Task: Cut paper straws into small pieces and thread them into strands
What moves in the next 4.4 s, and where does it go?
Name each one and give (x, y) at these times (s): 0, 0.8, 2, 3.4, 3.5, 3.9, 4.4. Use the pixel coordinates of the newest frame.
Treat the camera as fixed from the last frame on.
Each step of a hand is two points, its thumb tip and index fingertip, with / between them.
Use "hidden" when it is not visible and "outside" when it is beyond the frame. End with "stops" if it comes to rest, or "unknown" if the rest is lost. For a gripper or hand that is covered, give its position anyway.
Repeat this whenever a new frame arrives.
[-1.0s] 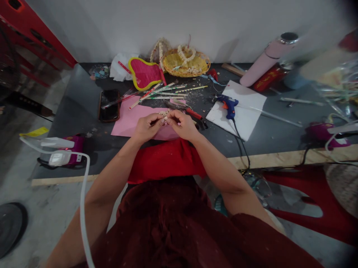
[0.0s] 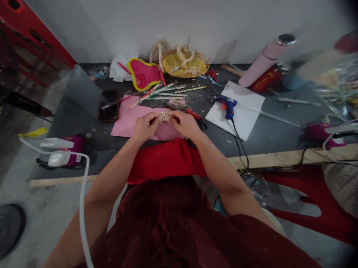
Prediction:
red-handled cutting shears: (187, 111) (182, 111) (176, 104) (167, 112) stops
small strand of paper straw pieces: (160, 115) (146, 105) (145, 103) (148, 108) stops
left hand: (162, 119)/(163, 120) (146, 105)/(148, 110) (146, 104)/(149, 106) (152, 109)/(154, 115) stops
right hand: (172, 120)/(169, 119) (180, 118)/(187, 118) (178, 117)/(171, 107) (178, 123)/(170, 115) (177, 123)/(170, 112) (178, 123)/(171, 107) (179, 122)/(172, 107)

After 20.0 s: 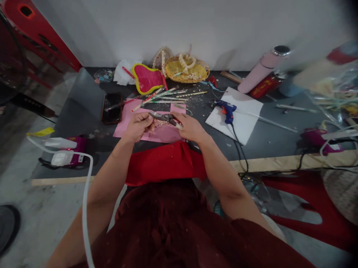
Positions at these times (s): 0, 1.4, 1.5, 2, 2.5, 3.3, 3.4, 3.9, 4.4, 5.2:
red-handled cutting shears: (170, 118) (169, 121) (169, 120) (182, 113) (183, 113) (186, 115) stops
left hand: (155, 117)/(154, 122) (153, 114)/(154, 120) (153, 113)/(153, 120) (152, 112)/(154, 116) (155, 116)/(157, 121) (158, 120)/(161, 119) (158, 120)/(161, 119) (156, 118)/(158, 118) (151, 119)/(152, 117) (152, 116)/(154, 113)
right hand: (179, 127)/(170, 113) (174, 128)/(168, 117) (174, 127)/(169, 115) (180, 119)/(186, 106) (180, 118)/(184, 109) (157, 84)/(156, 85) (157, 85)/(156, 86) (150, 87)/(148, 89) (145, 122)/(138, 122) (172, 118)/(167, 117)

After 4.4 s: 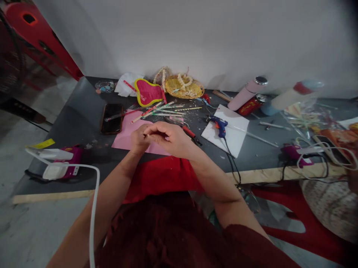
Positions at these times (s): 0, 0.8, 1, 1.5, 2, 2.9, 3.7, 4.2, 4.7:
small strand of paper straw pieces: hidden (153, 127) (154, 127) (155, 127) (159, 129) stops
left hand: (153, 131)/(154, 129) (153, 129)/(156, 125) (153, 129)/(155, 126) (155, 129)/(157, 127) (158, 130)/(160, 130) (160, 130)/(161, 132) (161, 134)/(161, 132) (160, 132)/(160, 132) (161, 130)/(159, 132)
right hand: (151, 137)/(145, 137) (172, 131)/(167, 129) (172, 132)/(168, 132) (170, 134)/(168, 134) (164, 132)/(162, 133) (163, 130)/(160, 130) stops

